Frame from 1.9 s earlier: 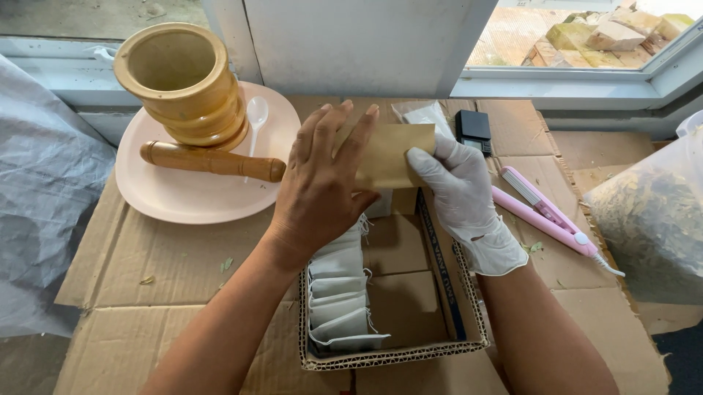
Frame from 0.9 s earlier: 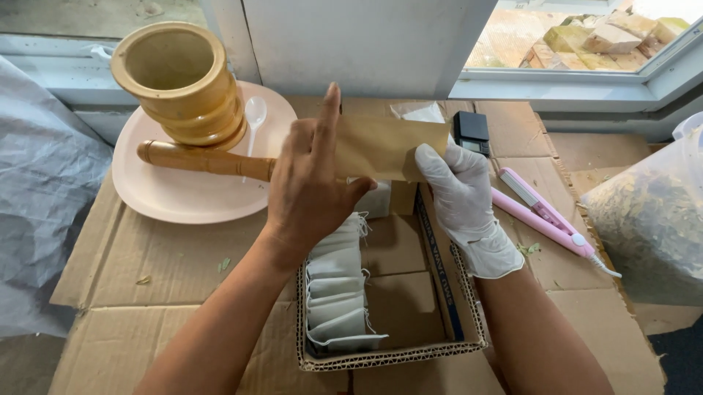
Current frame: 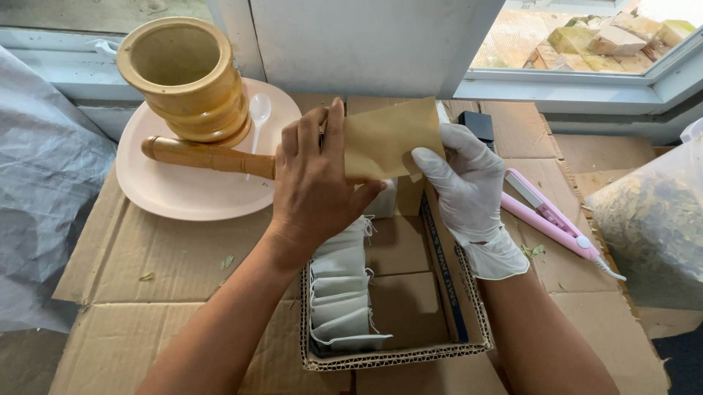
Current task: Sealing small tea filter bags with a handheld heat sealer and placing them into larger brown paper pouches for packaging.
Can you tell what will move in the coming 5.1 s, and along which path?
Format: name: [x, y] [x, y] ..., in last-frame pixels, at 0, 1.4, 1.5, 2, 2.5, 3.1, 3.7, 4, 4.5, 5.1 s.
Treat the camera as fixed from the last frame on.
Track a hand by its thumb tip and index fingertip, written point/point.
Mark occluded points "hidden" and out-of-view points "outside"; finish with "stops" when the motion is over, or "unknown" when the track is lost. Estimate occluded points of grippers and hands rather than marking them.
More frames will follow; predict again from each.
brown paper pouch: [384, 140] [389, 173] [389, 174] [393, 165] [387, 168] [387, 169] [393, 173] [394, 177] [389, 181] [382, 179]
left hand: [397, 180]/[337, 103] [399, 238]/[384, 121] [397, 234]/[381, 122] [384, 208]/[378, 119] [395, 215]/[379, 120] [388, 208]/[380, 127] [397, 215]/[387, 127] [400, 221]/[391, 132] [408, 225]/[394, 142] [410, 216]/[383, 131]
right hand: [420, 153]/[425, 129] [421, 152]/[425, 169] [419, 154]/[419, 167] [404, 172]/[399, 161] [397, 179]/[403, 168] [387, 191]/[415, 187] [385, 206]/[401, 195] [377, 204]/[415, 195] [372, 209]/[417, 201] [401, 197]/[408, 172]

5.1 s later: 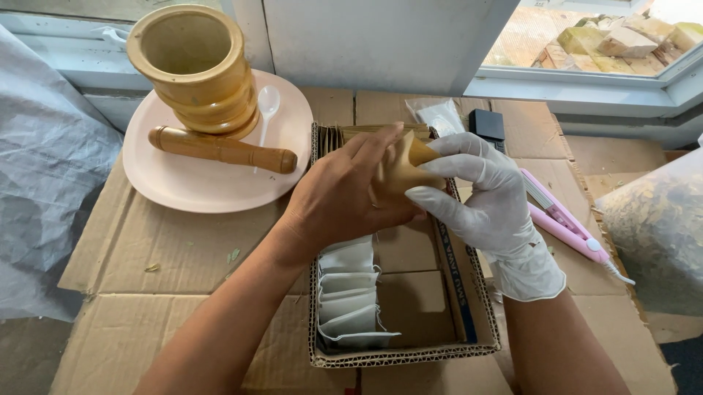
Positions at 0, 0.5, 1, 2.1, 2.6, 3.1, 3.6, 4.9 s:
white tea filter bag: hidden hidden hidden hidden hidden [430, 124] [451, 132] [424, 132]
left hand: [424, 214]/[398, 127] [424, 225]/[393, 163] [420, 203]/[379, 156] [414, 211]/[375, 151] [415, 214]/[377, 149] [417, 229]/[381, 156] stops
right hand: [415, 194]/[423, 169] [409, 191]/[413, 166] [407, 187]/[405, 153] [414, 199]/[416, 161] [425, 160]/[421, 144] [443, 132]/[464, 114] [488, 120]/[490, 106] [425, 148]/[479, 93]

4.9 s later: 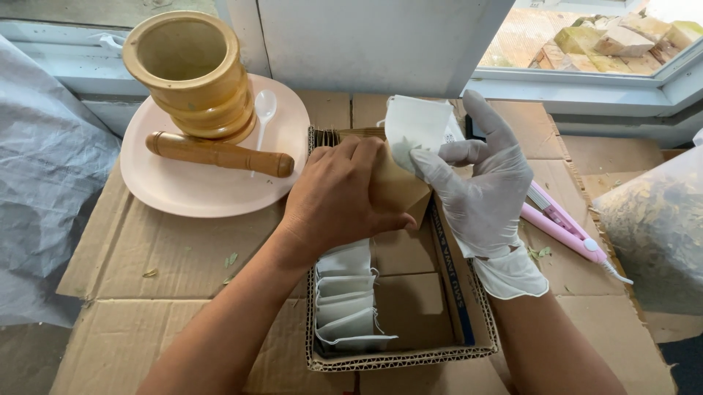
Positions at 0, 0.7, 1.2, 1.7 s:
brown paper pouch: [393, 182] [389, 182] [391, 171] [395, 150]
white tea filter bag: [418, 134] [417, 149] [423, 163] [448, 146]
left hand: [413, 230]/[379, 160] [411, 226]/[376, 149] [414, 228]/[389, 144] [377, 187]/[373, 114]
right hand: [420, 150]/[472, 95] [405, 166]/[456, 99] [394, 185]/[450, 97] [423, 173]/[482, 81]

